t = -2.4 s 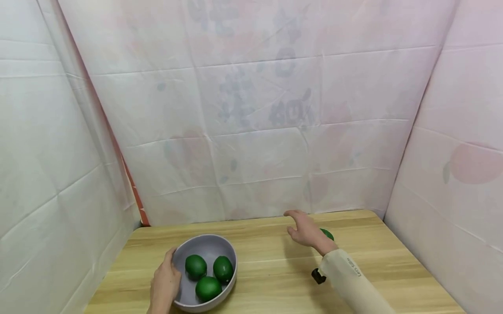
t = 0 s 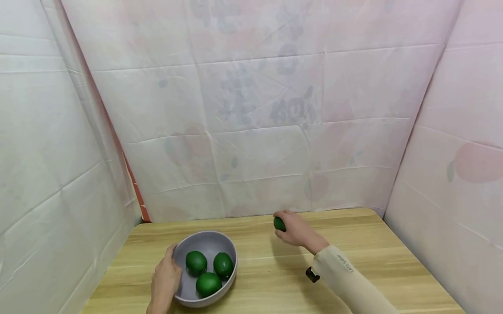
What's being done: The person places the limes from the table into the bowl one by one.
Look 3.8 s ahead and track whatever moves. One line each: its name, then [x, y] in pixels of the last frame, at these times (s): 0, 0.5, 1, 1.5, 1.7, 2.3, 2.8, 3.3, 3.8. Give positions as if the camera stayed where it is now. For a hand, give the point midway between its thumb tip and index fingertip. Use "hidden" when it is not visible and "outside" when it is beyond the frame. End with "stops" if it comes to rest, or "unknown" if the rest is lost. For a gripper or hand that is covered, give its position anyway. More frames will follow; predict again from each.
green lime: [281, 224] [260, 223] [239, 229] [222, 237] [219, 240] [209, 250] [209, 250] [209, 258] [209, 255]
right hand: [282, 227] [259, 227] [238, 232] [222, 239] [218, 242] [209, 253] stops

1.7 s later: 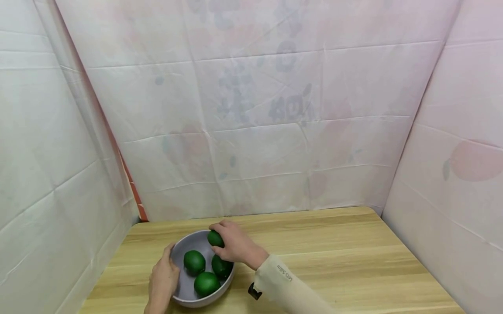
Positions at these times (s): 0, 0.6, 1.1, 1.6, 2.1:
green lime: [217, 239] [207, 249] [207, 250] [207, 257] [207, 254]
right hand: [216, 241] [208, 252] stops

